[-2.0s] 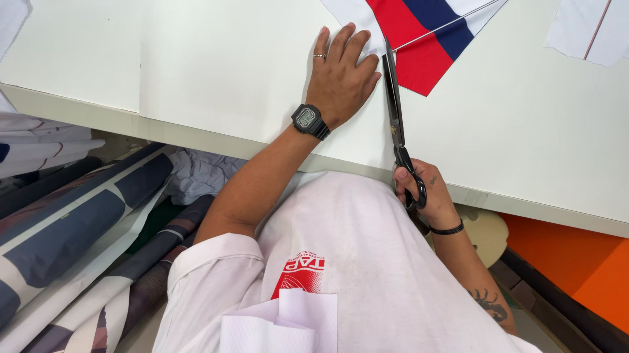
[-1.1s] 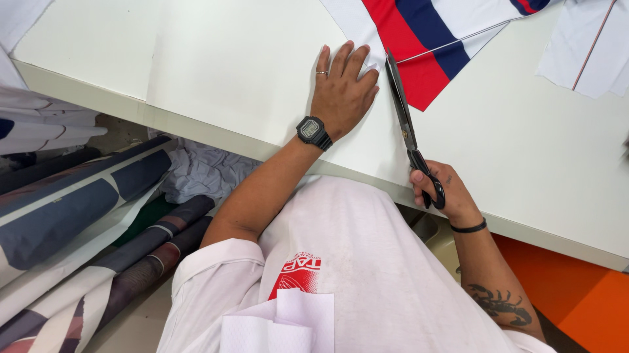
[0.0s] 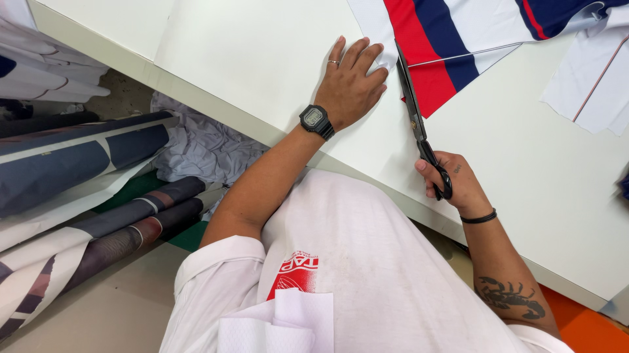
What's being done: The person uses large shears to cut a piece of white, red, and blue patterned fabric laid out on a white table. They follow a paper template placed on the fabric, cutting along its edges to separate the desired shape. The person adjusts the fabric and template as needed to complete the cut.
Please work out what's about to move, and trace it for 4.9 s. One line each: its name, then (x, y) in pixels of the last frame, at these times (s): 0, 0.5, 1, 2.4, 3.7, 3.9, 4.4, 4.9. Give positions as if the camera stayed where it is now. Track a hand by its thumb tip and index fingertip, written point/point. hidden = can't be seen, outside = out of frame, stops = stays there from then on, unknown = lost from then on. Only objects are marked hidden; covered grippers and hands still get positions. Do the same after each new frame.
large black shears: (417, 126) (414, 112) (412, 122) (425, 198) (405, 172) (401, 165) (403, 159) (406, 161)
white, red and navy jersey fabric: (462, 37) (468, 20) (450, 10) (448, 79) (442, 75) (442, 74) (444, 66) (443, 63)
left hand: (381, 86)/(381, 75) (382, 86)/(379, 75) (370, 79)/(376, 61) (369, 158)/(372, 128) stops
right hand: (414, 160)/(424, 176) (418, 145)/(422, 165) (419, 161)/(415, 170) (434, 243)/(429, 235) (413, 215)/(414, 214) (408, 204)/(410, 206) (410, 200)/(418, 204) (412, 198)/(419, 203)

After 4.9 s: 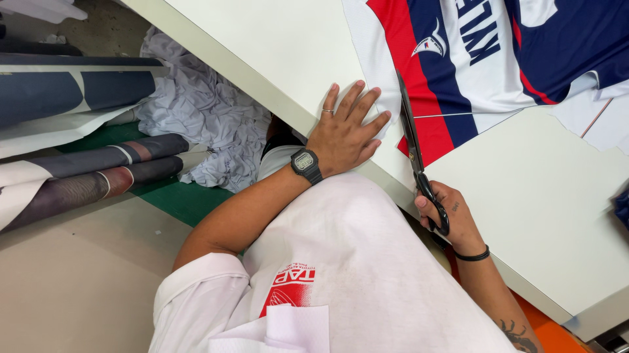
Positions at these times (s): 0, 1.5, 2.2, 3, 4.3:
large black shears: (415, 157) (412, 152) (414, 133) (414, 135) (411, 126)
left hand: (378, 142)/(388, 114) (376, 140)/(383, 114) (375, 142)/(383, 116) (375, 144)/(383, 118) (384, 96)/(363, 33)
right hand: (414, 195)/(417, 202) (407, 191)/(416, 199) (413, 173)/(418, 182) (410, 174)/(420, 183) (410, 166)/(421, 175)

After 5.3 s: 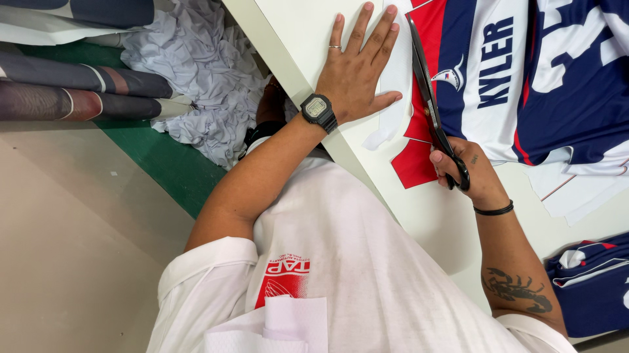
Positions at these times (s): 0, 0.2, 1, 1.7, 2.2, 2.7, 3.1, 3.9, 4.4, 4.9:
large black shears: (430, 108) (432, 108) (439, 98) (467, 153) (393, 200) (400, 173) (407, 167) (411, 158) (390, 196) (453, 235)
white, red and navy jersey fabric: (506, 78) (506, 78) (503, 75) (534, 65) (534, 106) outside outside outside outside (537, 184)
left hand: (398, 95)/(394, 23) (398, 96)/(393, 23) (394, 94)/(392, 23) (399, 104)/(397, 99) (453, 95)/(479, 86) (458, 109)/(481, 96) (457, 107)/(481, 95) (460, 102)/(486, 90) (457, 116)/(482, 105) (450, 161)/(455, 146)
right hand: (428, 151)/(437, 163) (430, 150)/(441, 163) (441, 140)/(456, 155) (439, 196)/(449, 195) (376, 246)/(360, 230) (378, 195)/(357, 192) (386, 185)/(363, 184) (388, 176)/(364, 178) (374, 228)/(352, 219) (452, 278)/(445, 269)

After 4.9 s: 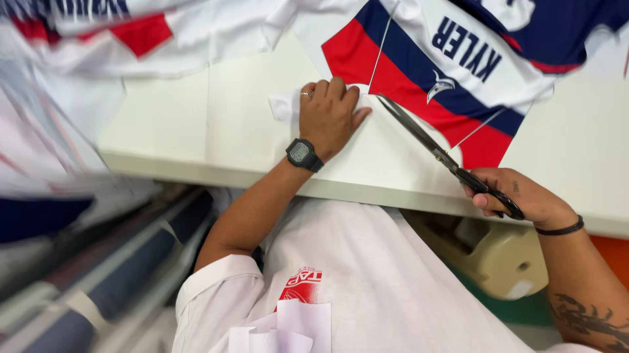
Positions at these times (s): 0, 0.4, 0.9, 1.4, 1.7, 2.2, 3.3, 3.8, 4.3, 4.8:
large black shears: (444, 159) (451, 101) (439, 75) (432, 77) (431, 75) (433, 60) (431, 39) (436, 30) (437, 22) (435, 22)
white, red and navy jersey fabric: (457, 54) (489, 17) (477, 7) (469, 12) (469, 10) (464, 6) outside outside outside outside
left hand: (366, 108)/(354, 95) (352, 73)/(346, 72) (360, 75)/(347, 72) (349, 72)/(344, 73) (349, 72)/(344, 76) (347, 70)/(344, 76) (349, 73)/(346, 77) (353, 74)/(351, 82) stops
right hand: (470, 202)/(472, 195) (491, 128)/(494, 128) (479, 99)/(488, 98) (470, 102)/(486, 101) (469, 102)/(484, 98) (472, 88)/(492, 79) (477, 58)/(492, 41) (482, 47)/(500, 24) (486, 34)/(506, 11) (479, 34)/(501, 9)

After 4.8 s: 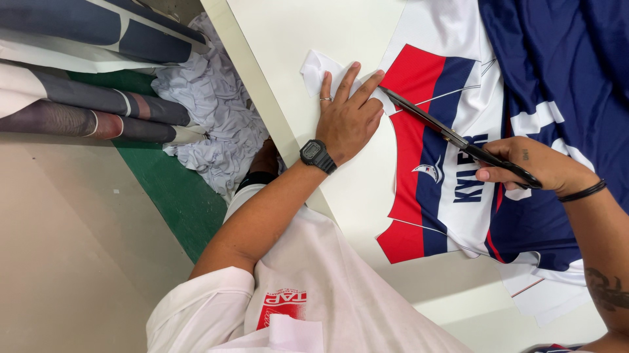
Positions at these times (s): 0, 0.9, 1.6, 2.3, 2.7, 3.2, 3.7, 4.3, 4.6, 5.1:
large black shears: (456, 140) (420, 183) (358, 209) (287, 205) (288, 202) (284, 200) (285, 202) (289, 198) (289, 192) (289, 182)
white, red and navy jersey fabric: (496, 137) (482, 126) (443, 153) (396, 168) (392, 170) (387, 168) (393, 169) (397, 150) (403, 134) (405, 116)
left hand: (380, 111)/(372, 116) (298, 119)/(294, 115) (298, 149)/(294, 145) (272, 152)/(270, 147) (273, 153)/(270, 147) (274, 148)/(269, 144) stops
right hand: (470, 177)/(492, 176) (439, 219)/(442, 220) (366, 258)/(366, 250) (258, 244)/(268, 243) (258, 238)/(268, 236) (254, 239)/(264, 237) (258, 235)/(266, 242) (262, 235)/(269, 243) (265, 231)/(270, 239) (267, 217)/(270, 230)

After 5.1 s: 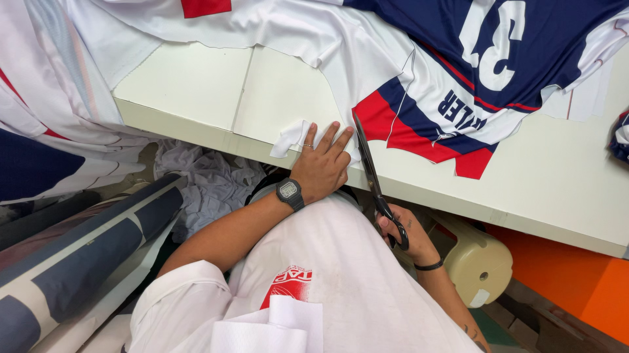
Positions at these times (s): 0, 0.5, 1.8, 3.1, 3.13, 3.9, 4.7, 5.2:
large black shears: (372, 180) (369, 178) (365, 175) (370, 169) (370, 168) (469, 131) (438, 73) (545, 41)
white, red and navy jersey fabric: (432, 64) (424, 67) (420, 68) (428, 61) (428, 59) outside outside outside
left hand: (342, 164)/(338, 161) (341, 165)/(336, 162) (344, 161)/(341, 155) (346, 117)/(342, 95) (346, 117)/(342, 94) (358, 113)/(360, 107) (357, 88)/(353, 65) (447, 18)/outside
right hand: (380, 216)/(383, 227) (375, 212)/(377, 222) (365, 209)/(371, 221) (376, 202)/(373, 214) (376, 200)/(374, 213) (436, 173)/(445, 172) (464, 54)/(493, 38) (508, 19)/(540, 17)

